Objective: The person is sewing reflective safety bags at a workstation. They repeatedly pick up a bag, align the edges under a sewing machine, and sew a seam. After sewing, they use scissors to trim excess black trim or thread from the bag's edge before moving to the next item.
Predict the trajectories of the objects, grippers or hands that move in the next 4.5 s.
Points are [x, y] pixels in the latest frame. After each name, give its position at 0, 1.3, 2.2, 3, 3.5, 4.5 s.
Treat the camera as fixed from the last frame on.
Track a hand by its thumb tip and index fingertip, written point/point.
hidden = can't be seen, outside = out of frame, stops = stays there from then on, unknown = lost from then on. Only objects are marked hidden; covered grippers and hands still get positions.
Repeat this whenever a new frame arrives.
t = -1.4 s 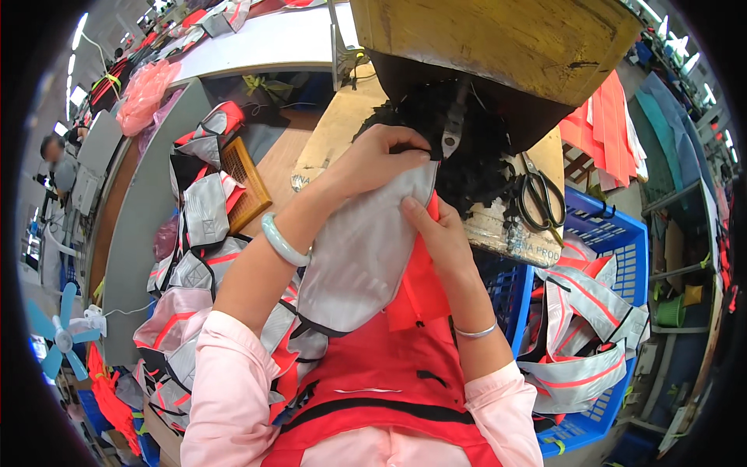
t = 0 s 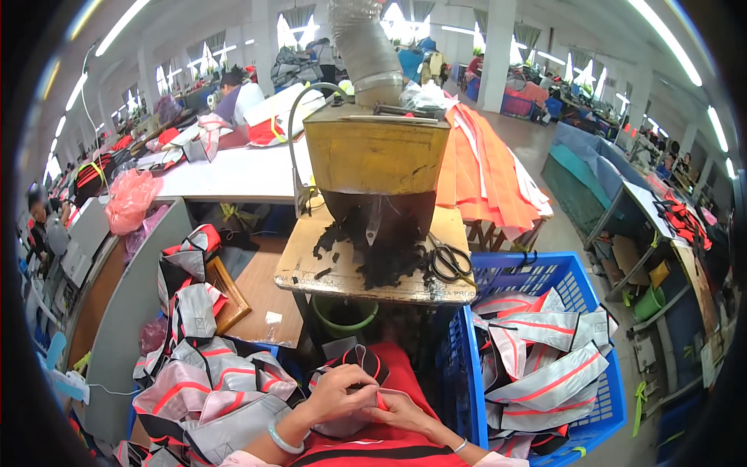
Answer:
silver and neon-red bag with black trim: [350, 391] [368, 403] [366, 367] [354, 317] [356, 310] [344, 338]
left hand: [373, 389]/[374, 385] [362, 400]/[368, 388] [366, 350]/[371, 335] [357, 272]/[355, 269] [358, 261]/[357, 260] [378, 309]/[378, 298]
right hand: [364, 412]/[360, 401] [409, 420]/[403, 418] [383, 359]/[394, 343] [385, 277]/[388, 276] [388, 264]/[395, 259] [386, 348]/[380, 328]

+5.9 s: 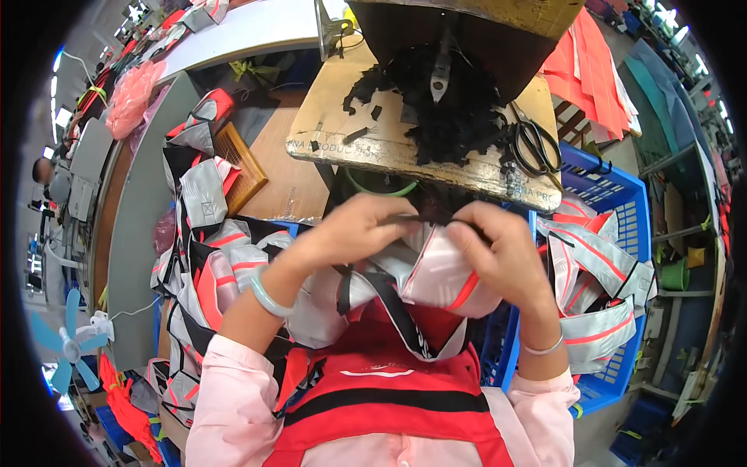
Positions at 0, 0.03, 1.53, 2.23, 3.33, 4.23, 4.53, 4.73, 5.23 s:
silver and neon-red bag with black trim: [409, 278] [407, 274] [412, 195] [400, 287] [378, 244] [394, 218] [396, 215] [401, 216] [413, 269]
left hand: [412, 238]/[419, 227] [412, 229]/[418, 218] [411, 105]/[408, 110] [397, 225]/[396, 216] [413, 164]/[399, 149] [420, 129]/[400, 109] [420, 126]/[402, 110] [417, 135]/[399, 119] [482, 239]/[447, 240]
right hand: [454, 236]/[456, 231] [459, 224]/[459, 220] [452, 111]/[454, 119] [429, 254]/[427, 247] [447, 143]/[446, 148] [445, 113]/[440, 118] [449, 109]/[443, 113] [472, 111]/[462, 117] [426, 283]/[418, 257]

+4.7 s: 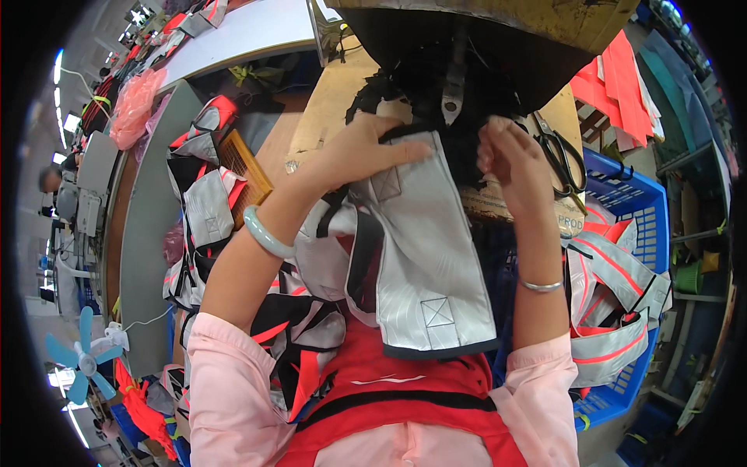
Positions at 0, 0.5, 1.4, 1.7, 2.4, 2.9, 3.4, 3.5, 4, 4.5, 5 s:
silver and neon-red bag with black trim: [411, 245] [425, 300] [458, 346] [466, 321] [449, 241] [445, 237] [439, 246] [431, 277] [441, 333] [452, 327] [484, 288]
silver and neon-red bag with black trim: hidden hidden hidden [328, 255] [328, 255] [328, 255] [328, 255] [328, 255] [377, 268] [374, 289] [369, 242]
left hand: [428, 156]/[408, 133] [497, 274]/[459, 272] [413, 322]/[410, 277] [435, 264]/[434, 260] [421, 165]/[418, 147] [426, 147]/[425, 127] [414, 153]/[412, 130] [420, 184]/[418, 165] [500, 272]/[485, 266] [393, 299]/[390, 284] [417, 176]/[382, 191]
right hand: [490, 126]/[478, 132] [436, 318]/[428, 291] [472, 308]/[478, 302] [491, 267]/[492, 254] [467, 148]/[472, 152] [465, 132]/[470, 138] [485, 174]/[486, 171] [451, 290]/[446, 271] [414, 298]/[420, 266] [450, 308]/[465, 295] [488, 200]/[493, 201]

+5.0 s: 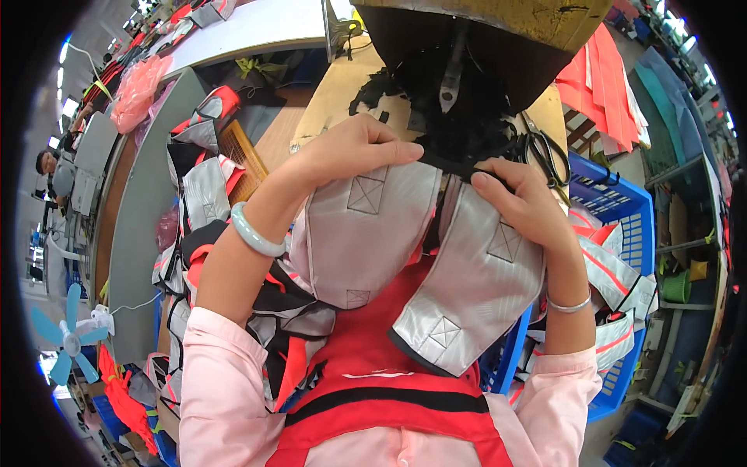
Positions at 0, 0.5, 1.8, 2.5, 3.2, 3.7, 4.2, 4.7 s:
silver and neon-red bag with black trim: [473, 269] [473, 253] [519, 311] [607, 272] [600, 237] stops
silver and neon-red bag with black trim: [362, 233] [353, 217] [340, 233] [357, 278] [373, 256] [379, 232] [380, 228] [378, 222]
left hand: [416, 157]/[382, 171] [412, 107]/[403, 120] [345, 208]/[334, 205] [379, 349]/[392, 333] [435, 193]/[432, 181] [429, 161]/[430, 154] [432, 140]/[427, 134] [427, 125]/[427, 120]
right hand: [478, 181]/[482, 185] [464, 130]/[465, 139] [595, 262]/[591, 254] [555, 310]/[593, 268] [421, 261]/[419, 237] [458, 154]/[455, 155] [451, 135]/[450, 138] [453, 122]/[450, 125]

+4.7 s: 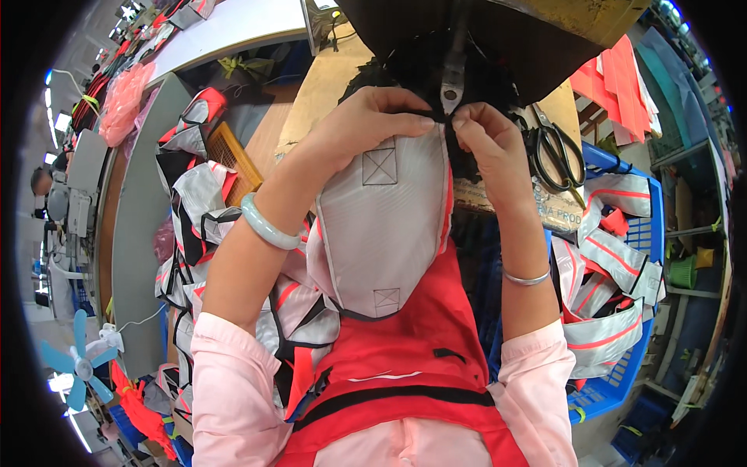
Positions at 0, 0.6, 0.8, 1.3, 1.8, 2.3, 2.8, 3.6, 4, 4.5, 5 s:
silver and neon-red bag with black trim: [379, 222] [383, 221] [381, 227] [382, 297] [407, 286] [398, 246] [400, 230] [401, 251] [408, 293] [417, 334] [408, 265]
left hand: [428, 126]/[427, 118] [426, 123]/[427, 115] [411, 147]/[415, 135] [478, 272]/[488, 258] [419, 257]/[417, 233] [420, 177]/[417, 169] [424, 133]/[423, 124] [432, 190]/[424, 174] [510, 284]/[500, 268] [414, 291]/[431, 270] [425, 187]/[421, 181]
right hand: [457, 122]/[453, 124] [484, 113]/[474, 116] [504, 162]/[500, 152] [403, 279]/[406, 262] [446, 266]/[466, 244] [460, 191]/[467, 181] [463, 148]/[465, 143] [492, 210]/[497, 189] [428, 285]/[430, 265] [443, 308]/[441, 276] [467, 212]/[467, 194]

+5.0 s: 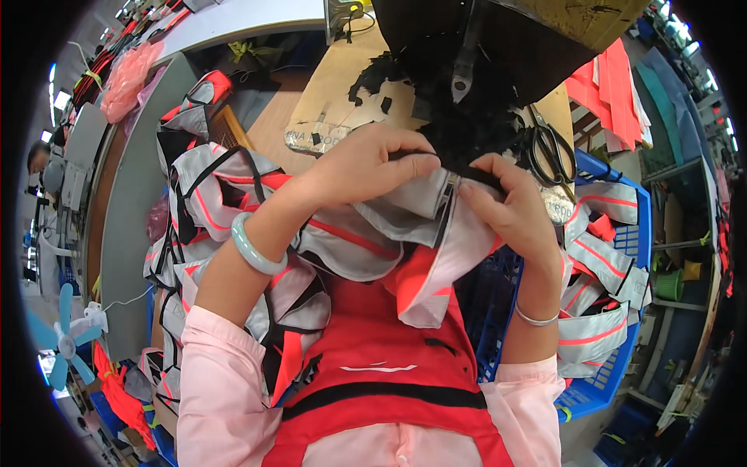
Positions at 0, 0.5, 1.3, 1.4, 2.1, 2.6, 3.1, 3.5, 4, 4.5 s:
silver and neon-red bag with black trim: [411, 239] [401, 203] [379, 275] [377, 279] [388, 308] [391, 319] [395, 311] [393, 312] [369, 229] [388, 215]
black-handled scissors: [547, 148] [547, 148] [547, 147] [547, 146] [469, 288] [449, 294] [457, 290] [462, 282] [552, 164] [559, 177]
left hand: [432, 165]/[427, 162] [431, 103]/[420, 110] [414, 179]/[416, 178] [417, 191]/[421, 189] [430, 225]/[428, 219] [432, 250]/[431, 244] [428, 231]/[429, 223] [430, 243]/[432, 235] [412, 117]/[413, 108] [436, 106]/[436, 100]
right hand: [469, 192]/[468, 178] [461, 127]/[460, 124] [548, 173]/[553, 162] [556, 168]/[567, 154] [438, 331]/[464, 285] [420, 323]/[452, 288] [435, 312]/[460, 289] [440, 303]/[464, 286] [552, 173]/[568, 174] [558, 188]/[574, 190]

